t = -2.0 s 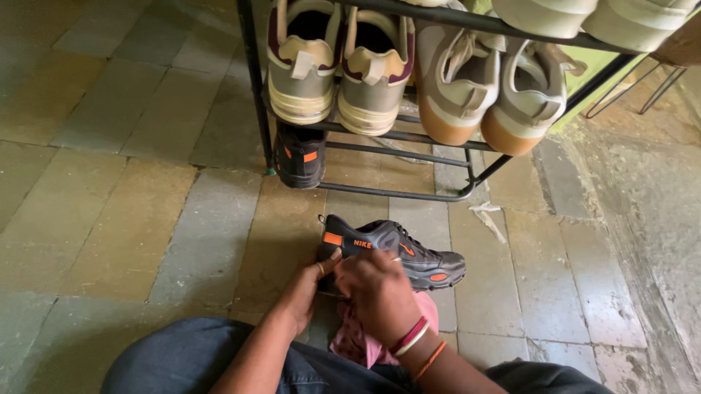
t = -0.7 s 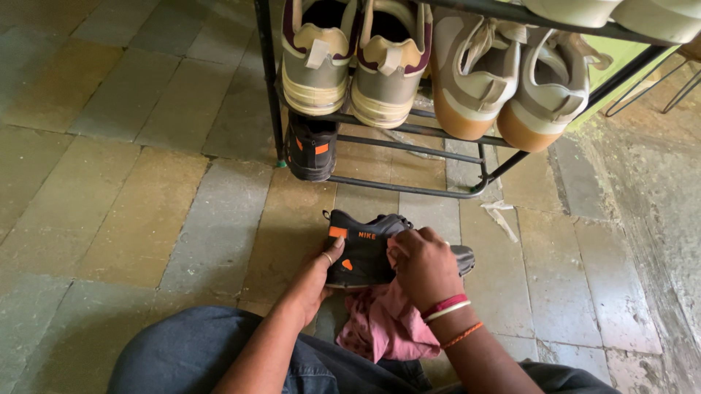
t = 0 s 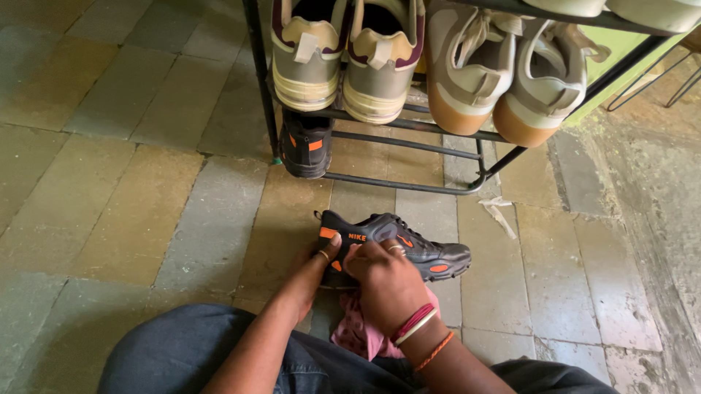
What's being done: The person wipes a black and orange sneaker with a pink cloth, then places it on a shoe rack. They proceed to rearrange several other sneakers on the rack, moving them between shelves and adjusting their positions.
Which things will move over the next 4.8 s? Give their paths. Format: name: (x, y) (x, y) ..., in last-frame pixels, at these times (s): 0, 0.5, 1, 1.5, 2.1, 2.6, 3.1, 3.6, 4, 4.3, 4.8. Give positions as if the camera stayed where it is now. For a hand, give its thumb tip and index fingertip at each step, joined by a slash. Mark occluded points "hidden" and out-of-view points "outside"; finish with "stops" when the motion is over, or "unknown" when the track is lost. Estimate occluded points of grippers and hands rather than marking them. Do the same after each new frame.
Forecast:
black and orange Nike sneaker: (390, 250) (393, 246) (382, 240) (374, 241) (378, 238) (371, 240) stops
pink cloth with dark spots: (366, 327) (389, 316) (368, 322) (383, 314) (378, 316) (392, 310) (389, 310) (377, 312) (378, 312) (392, 306) (388, 306)
left hand: (337, 236)/(347, 244) (356, 265)/(343, 248) (355, 262)/(339, 247) (347, 260)/(340, 246) (346, 258)/(330, 243) (335, 256)/(325, 239) (339, 256)/(330, 238) (339, 258)/(331, 240) (337, 255)/(329, 241) stops
right hand: (359, 271)/(347, 263) (420, 249)/(427, 252) (371, 261)/(367, 252) (403, 253)/(400, 247) (383, 266)/(375, 262) (430, 244)/(428, 244) (414, 240)/(416, 241) (380, 246)/(378, 240) (384, 244)/(382, 242) (432, 234)/(431, 235) (400, 246)/(394, 243)

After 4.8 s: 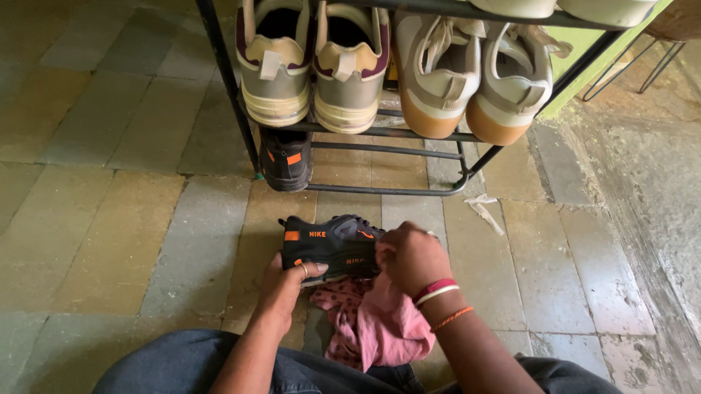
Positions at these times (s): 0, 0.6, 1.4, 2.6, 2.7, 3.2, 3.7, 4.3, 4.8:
pink cloth with dark spots: (378, 317) (382, 318) (387, 315) (386, 301) (384, 306) (376, 317) (380, 320) (384, 315) (377, 325)
right hand: (386, 255)/(380, 253) (406, 247)/(401, 249) (425, 238)/(423, 236) (435, 245)/(439, 241) (418, 250)/(426, 246) (393, 256)/(388, 257) (404, 262)/(400, 254) (421, 249)/(427, 244) (396, 269)/(389, 255)

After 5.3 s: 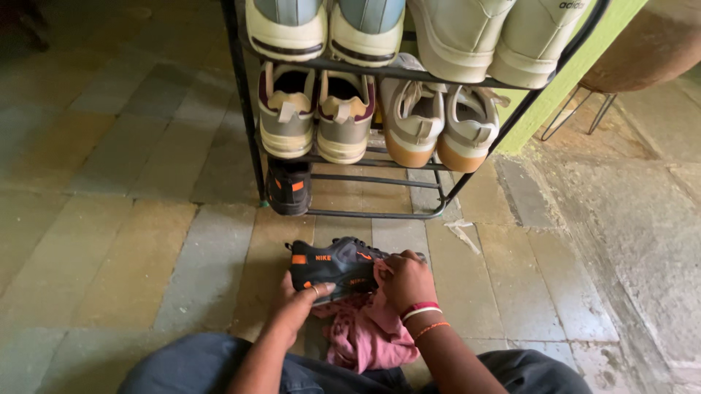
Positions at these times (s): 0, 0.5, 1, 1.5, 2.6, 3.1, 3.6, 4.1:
black and orange Nike sneaker: (352, 268) (343, 260) (332, 261) (329, 264) (316, 270) (310, 268) (310, 264) (309, 260)
pink cloth with dark spots: (368, 327) (360, 324) (351, 316) (347, 321) (355, 321) (356, 319) (349, 321) (341, 322)
left hand: (329, 287)/(314, 270) (330, 277)/(312, 261) (305, 274)/(285, 264) (299, 277)/(294, 269) (291, 286)/(277, 272) (284, 284)/(275, 279) (287, 276)/(277, 272) (287, 269)/(276, 270)
right hand: (382, 268)/(383, 262) (382, 261)/(386, 260) (359, 257)/(361, 259) (354, 255)/(358, 256) (368, 266)/(371, 262) (361, 260)/(364, 257) (360, 254)/(363, 254) (358, 249)/(363, 250)

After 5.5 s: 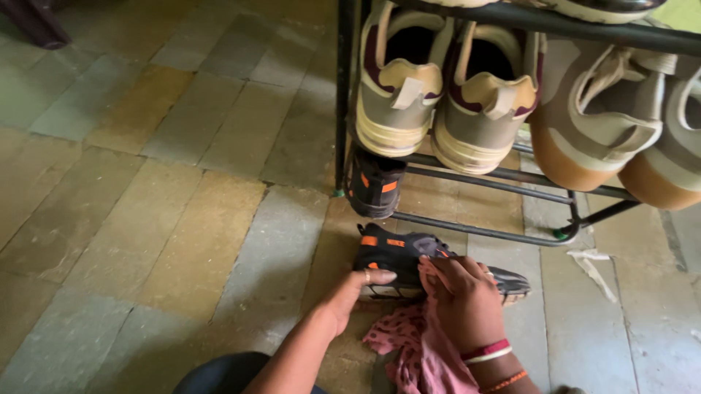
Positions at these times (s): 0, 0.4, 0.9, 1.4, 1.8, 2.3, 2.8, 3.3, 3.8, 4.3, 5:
pink cloth with dark spots: (419, 343) (418, 355) (424, 361) (425, 363) (440, 361) (442, 354) (441, 354) (438, 357) (430, 362) (423, 358) (417, 359)
left hand: (389, 277)/(385, 268) (390, 285)/(386, 270) (391, 281)/(378, 265) (388, 279)/(383, 263) (383, 279)/(376, 265) (379, 276)/(373, 261) (379, 277)/(374, 263) (379, 279)/(374, 261) (378, 278)/(373, 261) (377, 275)/(371, 263) (375, 275)/(376, 266)
right hand: (440, 279)/(429, 259) (429, 275)/(423, 267) (447, 281)/(438, 266) (422, 282)/(413, 263) (459, 270)/(451, 266) (484, 271)/(481, 264) (475, 268)/(472, 262) (474, 277)/(469, 268) (445, 277)/(444, 268) (447, 276)/(438, 266) (414, 272)/(408, 262)

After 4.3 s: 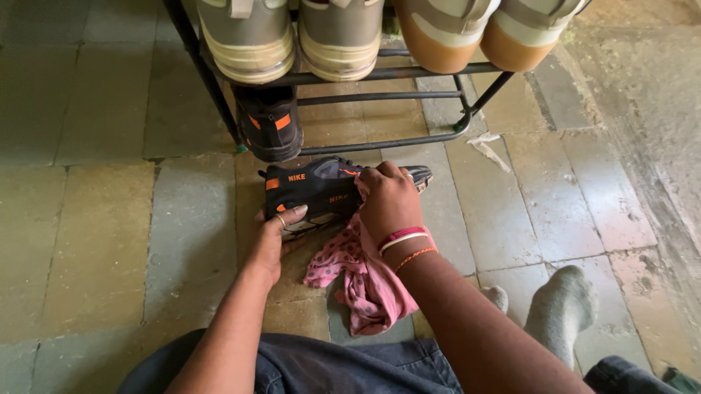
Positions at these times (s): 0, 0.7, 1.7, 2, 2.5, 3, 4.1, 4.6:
pink cloth with dark spots: (361, 271) (355, 275) (379, 262) (376, 262) (381, 255) (360, 265) (357, 266) (375, 260)
right hand: (366, 190)/(356, 183) (333, 196)/(325, 187) (407, 171)/(406, 167) (401, 178)/(395, 171) (324, 194)/(322, 184) (366, 178)/(362, 167) (340, 201)/(335, 187) (419, 169)/(417, 165)

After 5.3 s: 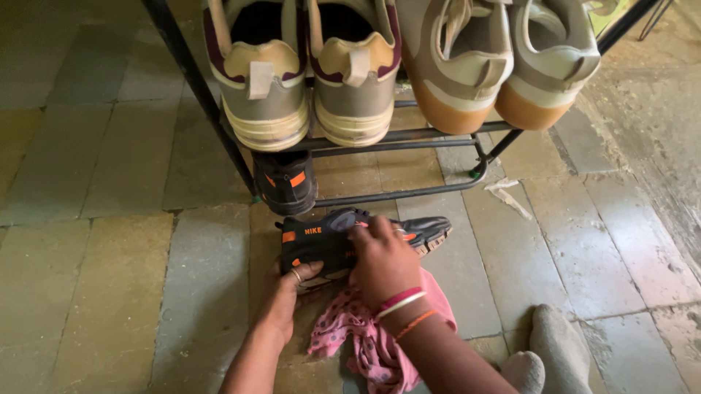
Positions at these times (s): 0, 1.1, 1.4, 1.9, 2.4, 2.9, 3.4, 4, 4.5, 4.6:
black and orange Nike sneaker: (355, 244) (369, 248) (377, 242) (388, 247) (375, 249) (375, 251) (375, 250) (372, 238) (350, 234) (326, 219)
pink cloth with dark spots: (372, 328) (367, 333) (396, 313) (369, 339) (372, 339) (386, 329) (374, 340) (402, 308) (368, 327) (380, 329)
left hand: (316, 266)/(313, 251) (332, 281)/(317, 252) (331, 284)/(324, 248) (333, 287)/(327, 246) (339, 280)/(327, 252) (336, 287)/(330, 255) (336, 286)/(328, 251) (316, 261)/(318, 247) (335, 249)/(303, 238) (347, 250)/(294, 224)
right hand: (361, 254)/(355, 235) (348, 245)/(343, 234) (330, 265)/(318, 246) (327, 266)/(317, 253) (399, 267)/(382, 251) (443, 232)/(447, 231) (399, 256)/(392, 236) (316, 295)/(327, 228) (354, 251)/(354, 202) (363, 232)/(368, 189)

